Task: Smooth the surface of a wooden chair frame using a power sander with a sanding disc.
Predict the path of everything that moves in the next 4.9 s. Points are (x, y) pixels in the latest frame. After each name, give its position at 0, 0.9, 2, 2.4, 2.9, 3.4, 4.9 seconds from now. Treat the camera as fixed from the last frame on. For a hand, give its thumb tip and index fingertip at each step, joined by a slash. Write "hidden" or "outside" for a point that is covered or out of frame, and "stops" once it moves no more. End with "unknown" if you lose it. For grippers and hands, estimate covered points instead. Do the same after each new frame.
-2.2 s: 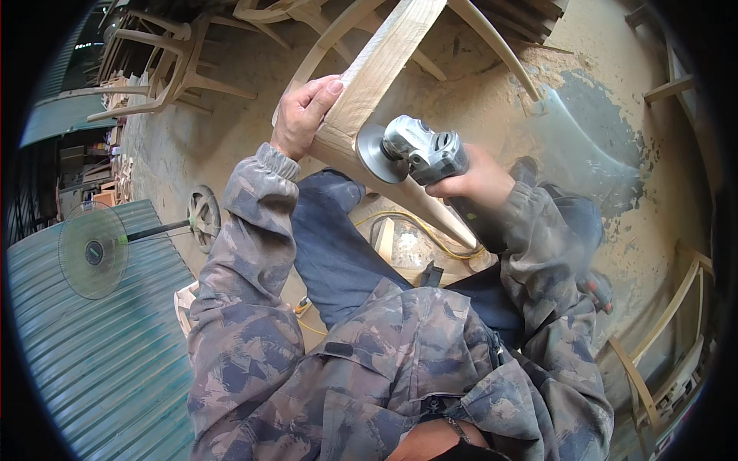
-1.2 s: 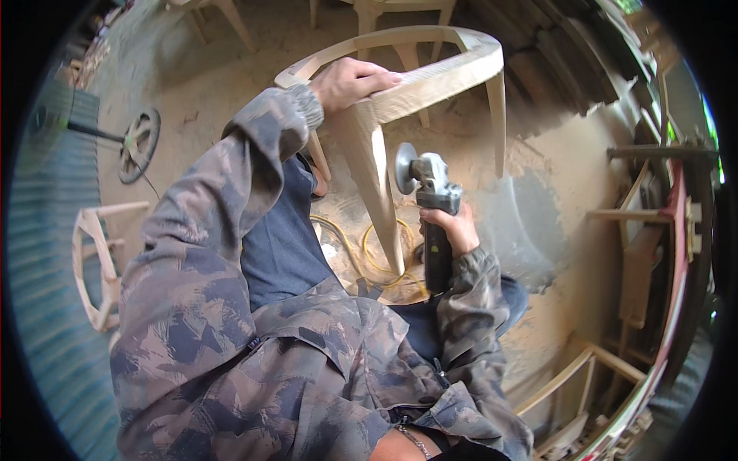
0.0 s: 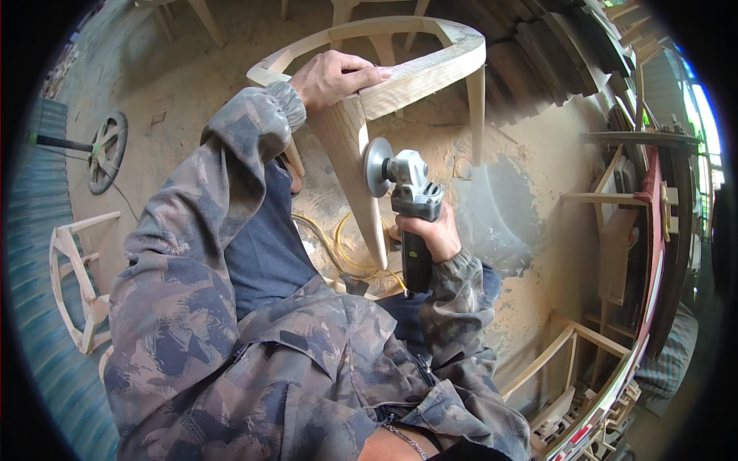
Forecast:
light wooden chair frame: (375, 101) (374, 100) (377, 81) (375, 79) (378, 75) hidden (372, 86)
power sander with sanding disc: (415, 210) (410, 205) (401, 192) (394, 188) (402, 199) (402, 172) (420, 212)
left hand: (384, 77)/(376, 76) (381, 77)/(374, 76) (359, 65)/(355, 67) (356, 59)/(353, 63) (356, 60)/(353, 63) unknown
right hand: (401, 221)/(404, 207) (395, 218)/(400, 200) (390, 218)/(390, 189) (384, 213)/(381, 184) (394, 221)/(392, 194) (392, 198)/(386, 176) (408, 218)/(408, 207)

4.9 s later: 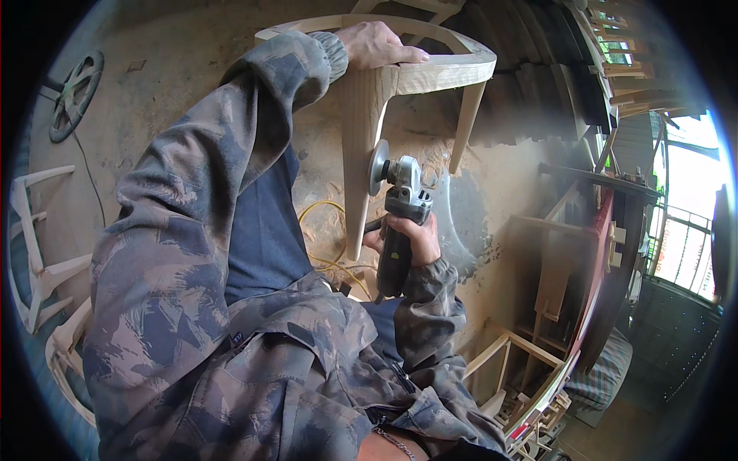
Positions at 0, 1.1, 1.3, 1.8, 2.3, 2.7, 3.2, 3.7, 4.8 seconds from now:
light wooden chair frame: (386, 83) (380, 87) (366, 80) (366, 70) (356, 58) (379, 68) (401, 121) (413, 146) (418, 78)
power sander with sanding disc: (404, 217) (402, 203) (393, 226) (393, 207) (394, 211) (389, 192) (458, 276) (438, 283) (450, 272)
left hand: (426, 66)/(398, 62) (413, 68)/(403, 67) (404, 54)/(390, 59) (397, 48)/(379, 59) (390, 43)/(376, 53) (392, 57)/(380, 62) (378, 172)/(416, 112) (411, 219)/(442, 171) (395, 253)/(383, 254)
right hand: (393, 221)/(391, 210) (389, 212)/(389, 193) (380, 238)/(383, 219) (378, 218)/(383, 202) (380, 222)/(380, 202) (375, 213)/(375, 189) (475, 267)/(459, 264) (461, 278)/(450, 270) (472, 275)/(466, 263)

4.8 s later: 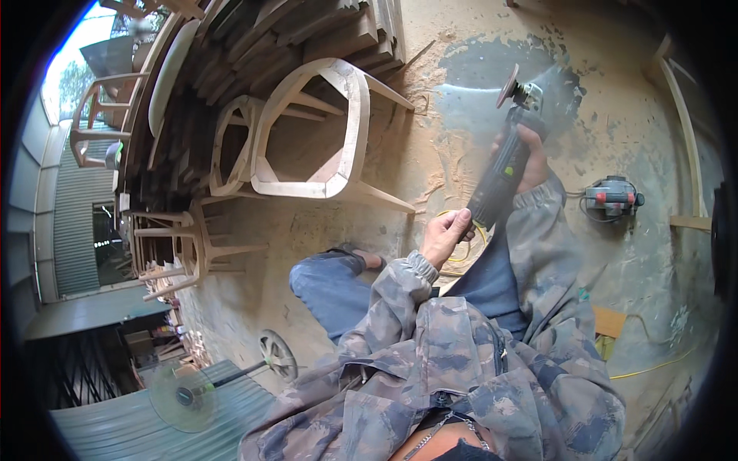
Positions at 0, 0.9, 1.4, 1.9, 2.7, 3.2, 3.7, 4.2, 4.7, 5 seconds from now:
light wooden chair frame: (325, 133) (325, 133) (325, 133) (325, 133) (325, 133) (335, 126) (338, 151) (324, 182) stops
power sander with sanding disc: (510, 156) (547, 178) (532, 153) (542, 159) (532, 186) (551, 195) (547, 201) stops
left hand: (464, 213)/(470, 218) (397, 221)/(385, 213) (427, 240)/(419, 234) (422, 219)/(413, 213) (351, 226)/(318, 212) (383, 144)/(350, 133) (369, 198)/(349, 183) (326, 263)/(312, 243) (365, 165)/(343, 158) (371, 180)/(347, 170)
right hand: (522, 127)/(508, 128) (570, 157)/(540, 149) (556, 122)/(530, 117) (566, 129)/(544, 123) (563, 153)/(539, 150) (581, 172)/(551, 162) (582, 170)/(551, 159) (577, 168)/(545, 160) stops

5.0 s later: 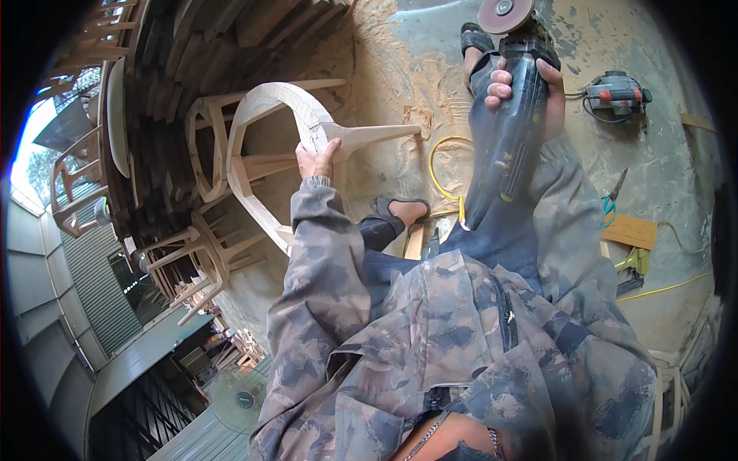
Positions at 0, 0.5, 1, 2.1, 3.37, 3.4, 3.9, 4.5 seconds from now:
light wooden chair frame: (294, 156) (308, 171) (329, 168) (319, 81) stops
power sander with sanding disc: (517, 106) (498, 111) (505, 97) (523, 113) (551, 83) (553, 82) (562, 78) (557, 88)
left hand: (339, 138)/(315, 136) (366, 169)/(331, 158) (407, 175)/(360, 160) (351, 115)/(304, 104) (343, 187)/(335, 189) (346, 187)/(334, 187) (354, 185)/(342, 184) (351, 186)/(340, 184)
right hand: (545, 63)/(502, 60) (529, 56)/(486, 57) (520, 53)/(492, 58) (540, 71)/(517, 72) (580, 51)/(553, 49) (581, 51)/(555, 49) (587, 53)/(562, 44) (585, 54)/(552, 52)

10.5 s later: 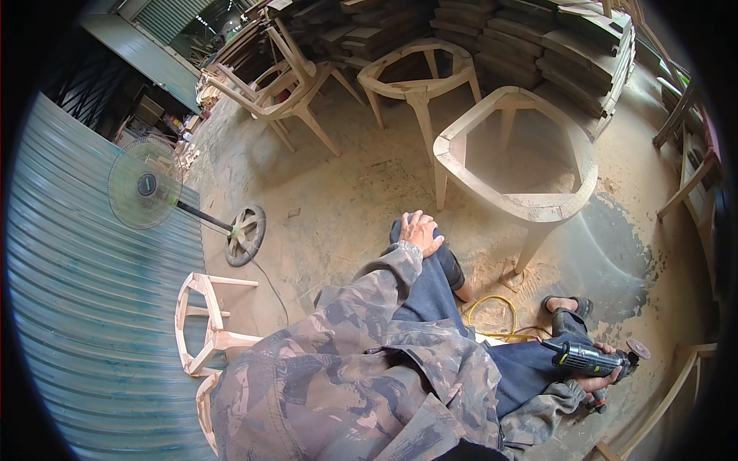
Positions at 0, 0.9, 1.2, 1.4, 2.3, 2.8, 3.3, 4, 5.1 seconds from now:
light wooden chair frame: (513, 165) (513, 165) (513, 165) (513, 165) (503, 168) (506, 161) (479, 149) (471, 167) (462, 229)
power sander with sanding disc: (597, 361) (594, 361) (593, 361) (585, 369) (591, 369) (584, 377) (585, 373) (585, 363) (589, 348)
left hand: (440, 239)/(433, 227) (438, 238)/(431, 227) (435, 240)/(428, 228) (442, 237)/(434, 225) (530, 231)/(531, 192) (556, 198)/(547, 155) (527, 164)/(511, 125) (524, 164)/(506, 129) (438, 247)/(434, 244)

